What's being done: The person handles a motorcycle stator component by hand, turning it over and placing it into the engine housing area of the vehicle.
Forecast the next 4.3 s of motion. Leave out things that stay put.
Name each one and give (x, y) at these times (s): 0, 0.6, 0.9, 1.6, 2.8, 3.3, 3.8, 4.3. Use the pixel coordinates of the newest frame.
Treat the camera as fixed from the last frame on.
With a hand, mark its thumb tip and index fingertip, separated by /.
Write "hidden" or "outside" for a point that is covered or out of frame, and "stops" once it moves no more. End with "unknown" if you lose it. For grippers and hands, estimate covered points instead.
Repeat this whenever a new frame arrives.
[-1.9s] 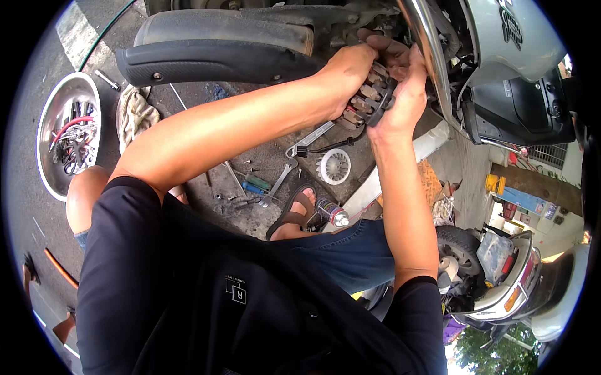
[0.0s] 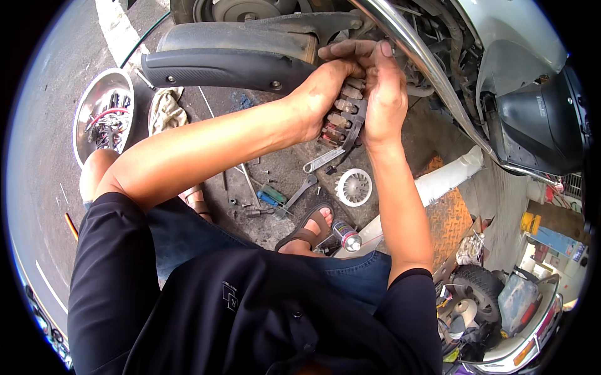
round stator with copper coils: (346, 112) (346, 154) (352, 158) (342, 103) (347, 86) (349, 97) (350, 105) (359, 101)
left hand: (360, 68)/(374, 80) (364, 96)/(377, 82) (370, 97)/(383, 79) (360, 59)/(370, 65) (350, 29)/(369, 47) (353, 52)/(371, 63) (361, 62)/(377, 69) (361, 67)/(379, 81)
right hand: (394, 45)/(344, 50) (391, 80)/(347, 97) (392, 77)/(354, 94) (395, 55)/(351, 51) (393, 36)/(367, 43) (407, 49)/(370, 38) (398, 66)/(360, 44) (384, 80)/(377, 48)

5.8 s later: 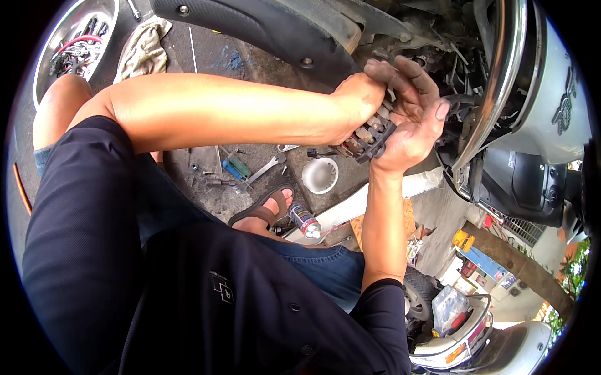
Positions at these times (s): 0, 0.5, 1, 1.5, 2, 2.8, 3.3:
round stator with copper coils: (371, 131) (373, 166) (371, 122) (374, 122) (365, 120) (410, 142) (409, 142)
left hand: (386, 84)/(392, 95) (386, 135)/(390, 120) (389, 81)/(400, 92) (389, 82)/(393, 95) (384, 85)/(394, 98) (441, 93)/(444, 102) (420, 117)/(399, 116)
right hand: (453, 109)/(404, 62) (439, 198)/(385, 108) (447, 98)/(405, 55) (452, 96)/(419, 52) (421, 149)/(423, 133) (414, 150)/(428, 137) (423, 166)/(419, 149)

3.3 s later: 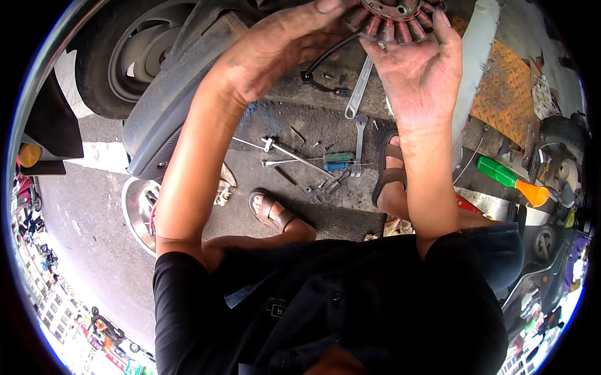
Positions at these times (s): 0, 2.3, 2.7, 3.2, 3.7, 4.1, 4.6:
round stator with copper coils: (394, 13) hidden (314, 5) (322, 6) (324, 11) (322, 8) (340, 42)
small metal bolt: hidden (289, 142) (297, 129) (338, 18) (353, 20) (336, 23) hidden
right hand: (443, 15)/(419, 3) (289, 146)/(288, 142) (305, 131)/(301, 117) (354, 29)/(351, 7) (374, 33)/(373, 11) (355, 35)/(346, 14) (353, 19)/outside

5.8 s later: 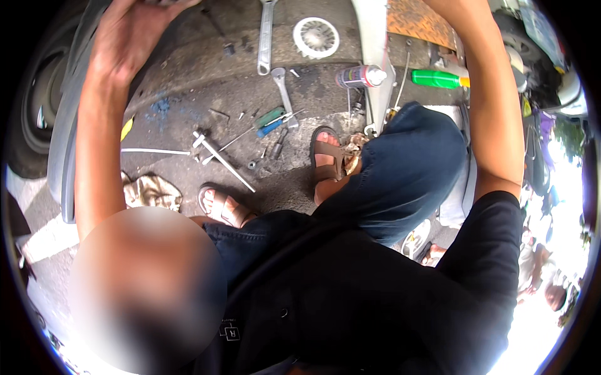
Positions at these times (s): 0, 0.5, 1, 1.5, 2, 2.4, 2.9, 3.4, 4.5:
dark-handled hex key tool: hidden (384, 118) (384, 117) (382, 38) hidden hidden hidden hidden hidden
left hand: outside outside outside outside outside (239, 1)/outside (110, 278)/(100, 272) (164, 293)/(163, 293) (133, 242)/(135, 247)

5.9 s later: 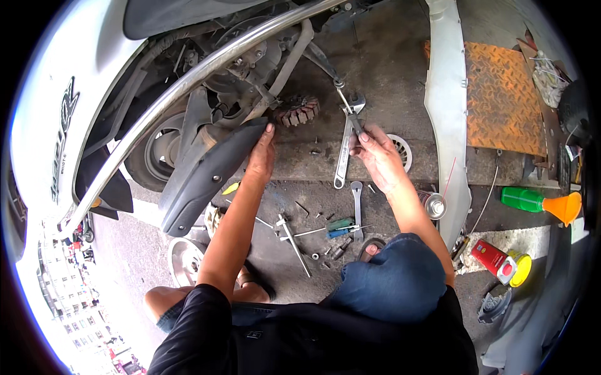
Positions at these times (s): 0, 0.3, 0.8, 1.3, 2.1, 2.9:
round stator with copper coils: (297, 111) (297, 111) (306, 132) (329, 117) (301, 94) (256, 123)
dark-handled hex key tool: (351, 114) (334, 92) (338, 109) (368, 89) hidden hidden
left hand: (271, 124)/(269, 117) (283, 121)/(276, 107) (274, 142)/(278, 127) (277, 115)/(310, 103) (287, 52)/(323, 43) (230, 95)/(266, 88)
right hand: (364, 134)/(354, 128) (340, 101)/(336, 99) (350, 120)/(343, 111) (369, 93)/(368, 74) (395, 3)/(391, 0) (325, 143)/(323, 134)

